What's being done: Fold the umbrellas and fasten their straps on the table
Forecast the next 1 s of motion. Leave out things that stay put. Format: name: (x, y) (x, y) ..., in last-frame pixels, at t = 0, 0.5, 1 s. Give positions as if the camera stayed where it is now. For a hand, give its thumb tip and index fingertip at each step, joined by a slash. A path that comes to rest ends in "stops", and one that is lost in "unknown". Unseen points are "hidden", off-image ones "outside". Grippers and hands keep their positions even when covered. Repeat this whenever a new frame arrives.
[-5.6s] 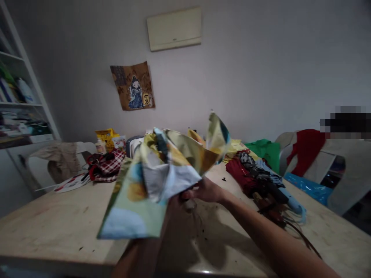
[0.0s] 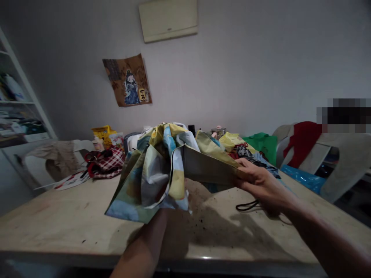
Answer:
right hand: (230, 179)/(228, 183) (222, 188)/(238, 175) (206, 165)/(206, 167)

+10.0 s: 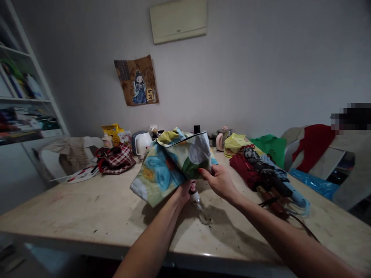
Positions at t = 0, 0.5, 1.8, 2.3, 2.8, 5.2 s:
yellow, green and blue floral umbrella: (174, 164) (176, 164) (181, 164) (181, 165) (180, 166) (183, 161)
left hand: (199, 177)/(193, 179) (199, 180)/(195, 179) (206, 183)/(200, 184) (207, 183)/(199, 183) (201, 179)/(196, 181) (203, 179)/(199, 179)
right hand: (201, 168)/(209, 176) (206, 170)/(205, 174) (190, 171)/(200, 174) (195, 158)/(199, 160) (200, 182)/(195, 179) (218, 176)/(212, 173)

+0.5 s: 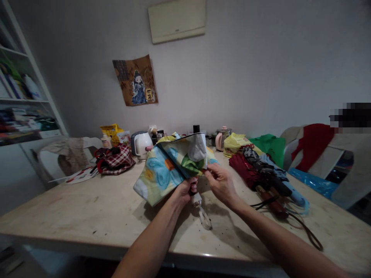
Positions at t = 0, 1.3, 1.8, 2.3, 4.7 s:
yellow, green and blue floral umbrella: (175, 164) (180, 164) (180, 165) (180, 166) (183, 161)
left hand: (198, 180)/(195, 179) (205, 183)/(199, 184) (206, 183)/(199, 183) (201, 179)/(195, 181) (203, 179)/(199, 178)
right hand: (205, 170)/(205, 174) (190, 171)/(200, 174) (194, 158)/(198, 160) (199, 182)/(195, 179) (217, 176)/(212, 173)

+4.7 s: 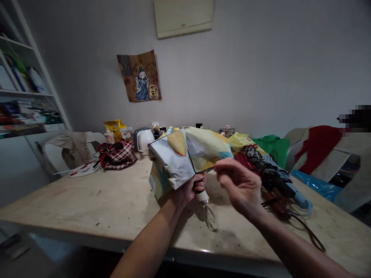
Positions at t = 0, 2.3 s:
yellow, green and blue floral umbrella: (185, 159) (229, 148)
left hand: (205, 178)/(201, 177) (236, 196)/(226, 178)

